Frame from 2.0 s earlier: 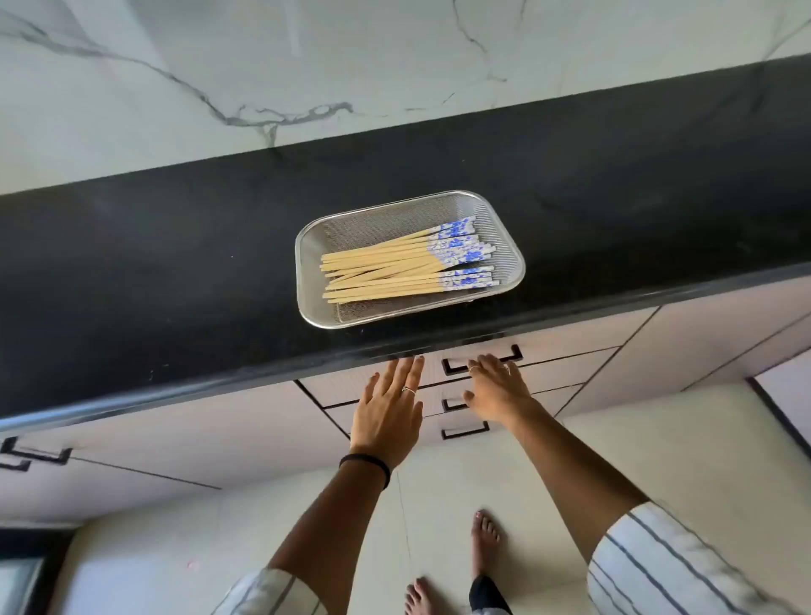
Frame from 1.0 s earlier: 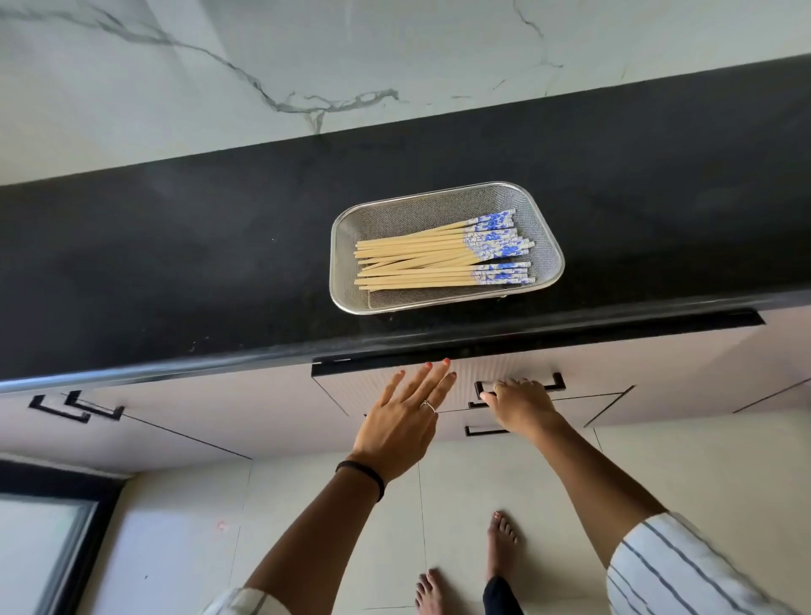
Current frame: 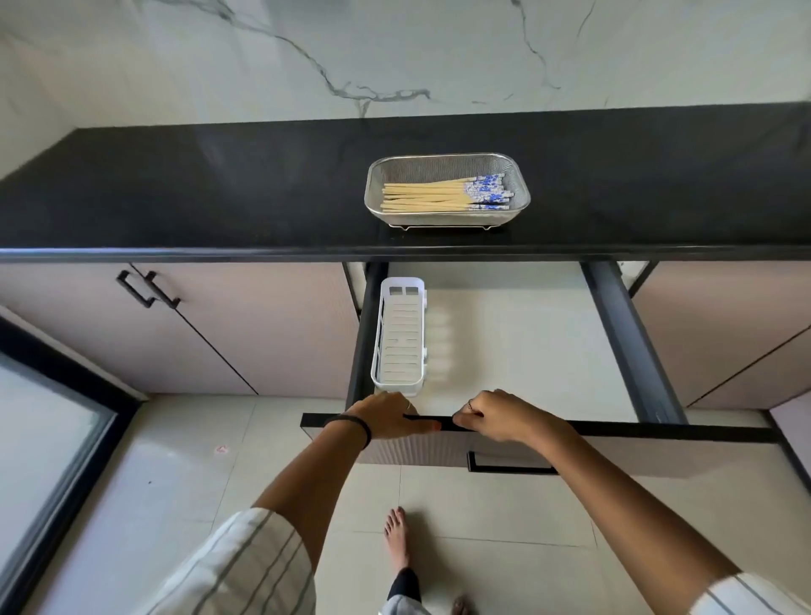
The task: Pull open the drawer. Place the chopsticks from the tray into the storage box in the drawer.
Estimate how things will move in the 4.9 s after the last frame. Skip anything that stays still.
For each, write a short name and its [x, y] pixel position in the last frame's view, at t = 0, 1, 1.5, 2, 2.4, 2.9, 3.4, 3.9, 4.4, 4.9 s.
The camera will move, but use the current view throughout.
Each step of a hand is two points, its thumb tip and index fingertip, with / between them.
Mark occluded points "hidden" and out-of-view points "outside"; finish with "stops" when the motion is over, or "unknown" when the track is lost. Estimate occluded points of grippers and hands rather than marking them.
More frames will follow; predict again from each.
pink-fronted drawer with black handle: [507, 355] [516, 408] [504, 389] stops
bunch of wooden chopsticks with blue-white ends: [445, 205] [445, 205] [445, 205] [443, 215] [441, 215] [439, 205] [432, 174] [425, 219] [397, 382] [389, 374]
left hand: [435, 425]/[425, 418] [439, 511]/[411, 514] [388, 260]/[361, 226] [402, 247]/[374, 198] [397, 248]/[377, 206] [380, 229]/[373, 217] [384, 237]/[355, 196] [383, 233]/[351, 196] [379, 247]/[366, 238] [376, 252]/[366, 232]
right hand: [454, 416]/[482, 432] [446, 518]/[460, 516] [428, 222]/[423, 224] [451, 220]/[450, 208] [448, 225]/[445, 211] [458, 216]/[451, 214] [445, 189]/[439, 193] [424, 240]/[417, 241] [399, 395]/[397, 394] [400, 398]/[395, 398]

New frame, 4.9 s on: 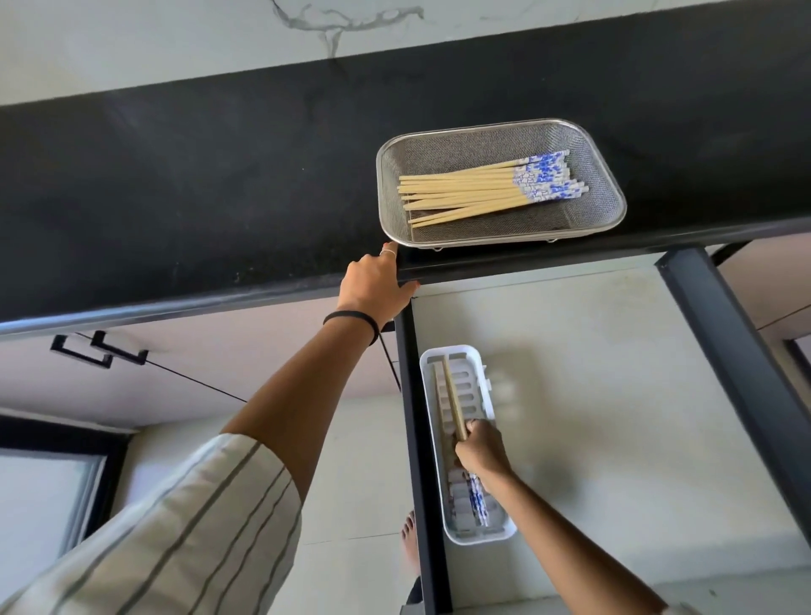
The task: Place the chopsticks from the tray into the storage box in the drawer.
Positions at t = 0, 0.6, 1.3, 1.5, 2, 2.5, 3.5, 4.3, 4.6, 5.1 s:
bunch of wooden chopsticks with blue-white ends: [463, 440] [446, 450] [446, 449] [446, 449] [446, 449] [446, 449] [446, 449] [446, 449] [446, 449] hidden
bunch of wooden chopsticks with blue-white ends: hidden hidden hidden hidden [493, 198] [499, 211] [513, 215] [478, 442] [473, 441] [466, 444]
left hand: [413, 273]/[392, 243] [414, 278]/[390, 241] [414, 277]/[387, 247] [419, 266]/[385, 244] [428, 258]/[372, 214] [428, 257]/[376, 215] [427, 254]/[372, 210] [427, 271]/[374, 210] stops
right hand: [468, 451]/[462, 452] [470, 452]/[452, 428] [459, 449]/[452, 423] [465, 404]/[453, 388] [506, 204]/[502, 174] [510, 219]/[500, 213] [515, 236]/[503, 246] [471, 441]/[470, 435] [457, 424]/[471, 429] [463, 440]/[463, 430]

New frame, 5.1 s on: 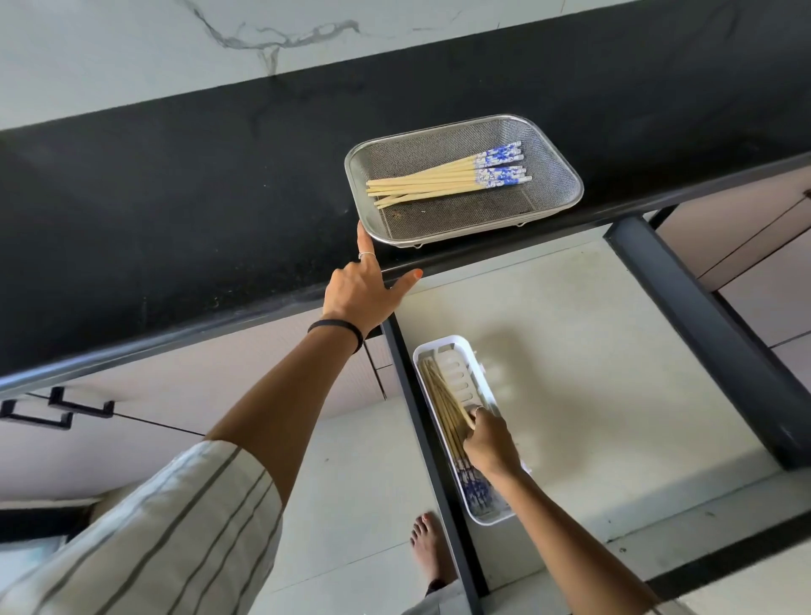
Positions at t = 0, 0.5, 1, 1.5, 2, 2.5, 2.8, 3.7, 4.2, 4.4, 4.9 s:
bunch of wooden chopsticks with blue-white ends: [473, 429] [470, 429] [461, 436] [458, 437] [454, 433] [459, 435] [459, 434] [470, 432] stops
left hand: [413, 268]/[354, 217] [413, 270]/[357, 220] [411, 272]/[355, 222] [412, 272]/[356, 222] [409, 270]/[355, 221] [411, 270]/[358, 238] [409, 270]/[354, 236] [417, 252]/[349, 230] [423, 253]/[356, 217] stops
right hand: [468, 426]/[466, 416] [474, 430]/[474, 399] [473, 439]/[457, 417] [465, 433]/[453, 421] [469, 425]/[458, 410] [476, 451]/[449, 422] [472, 456]/[456, 426] [472, 360]/[455, 355] [483, 195]/[472, 170] [483, 192]/[467, 176] [479, 198]/[458, 180]

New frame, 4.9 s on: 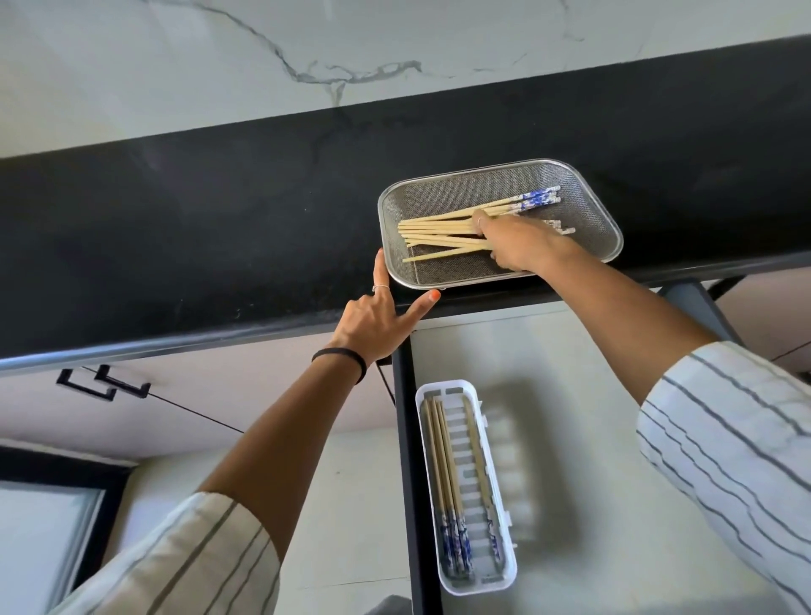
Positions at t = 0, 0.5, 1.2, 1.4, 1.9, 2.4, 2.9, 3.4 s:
bunch of wooden chopsticks with blue-white ends: [487, 235] [491, 219] [498, 492] [474, 489] [454, 487] stops
left hand: [429, 294]/[372, 248] [427, 294]/[371, 254] [401, 267]/[389, 269] [401, 266]/[408, 292] [399, 264]/[407, 292] [377, 259]/[403, 285] [377, 259]/[401, 285] [446, 456]/[409, 374]
right hand: [502, 246]/[483, 225] [502, 231]/[496, 228] [487, 490]/[478, 490] [472, 493]/[463, 481] [474, 494]/[464, 471] [464, 516]/[463, 464] stops

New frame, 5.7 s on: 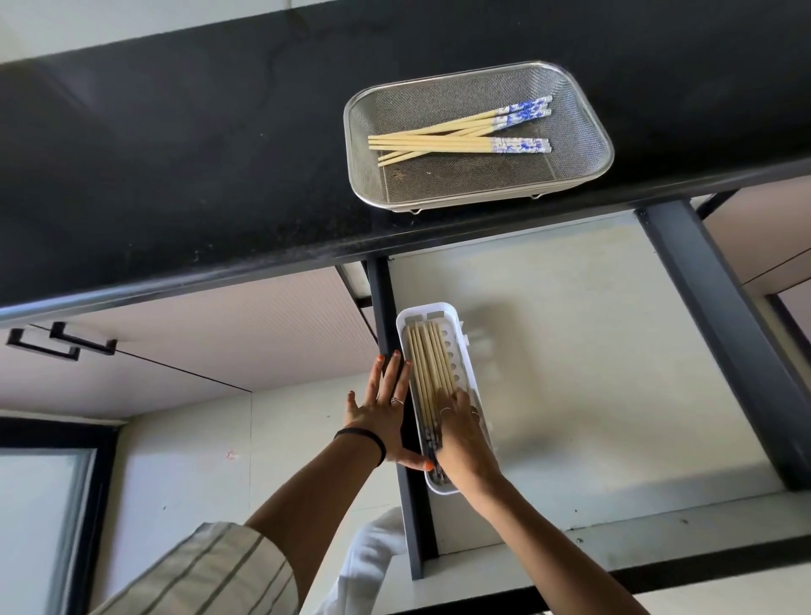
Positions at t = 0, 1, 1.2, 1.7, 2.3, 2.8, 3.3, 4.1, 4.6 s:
bunch of wooden chopsticks with blue-white ends: [460, 145] [460, 145] [460, 145] [460, 145] [460, 145] [460, 144] [463, 151] [491, 216] [459, 403]
right hand: [434, 414]/[443, 383] [425, 440]/[427, 404] [434, 449]/[431, 411] [436, 477]/[436, 419] [504, 226]/[496, 190] [489, 158]/[479, 132] [484, 156]/[473, 151] [496, 263]/[477, 266] [461, 408]/[456, 401]

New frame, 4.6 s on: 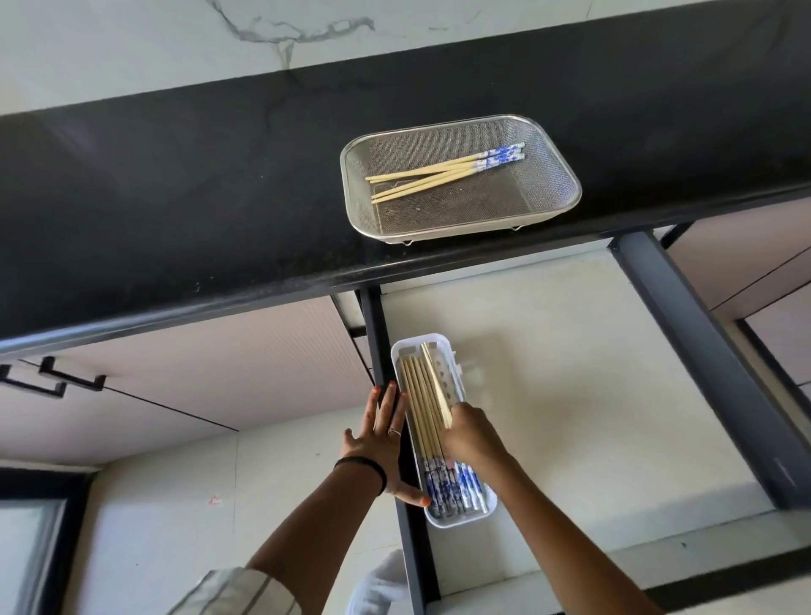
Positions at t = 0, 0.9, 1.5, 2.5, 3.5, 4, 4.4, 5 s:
right hand: [455, 430]/[450, 425] [449, 423]/[443, 422] [443, 443]/[443, 414] [431, 471]/[442, 433] [430, 481]/[435, 443] [463, 292]/[453, 269] [487, 176]/[478, 156] [475, 190]/[460, 166]

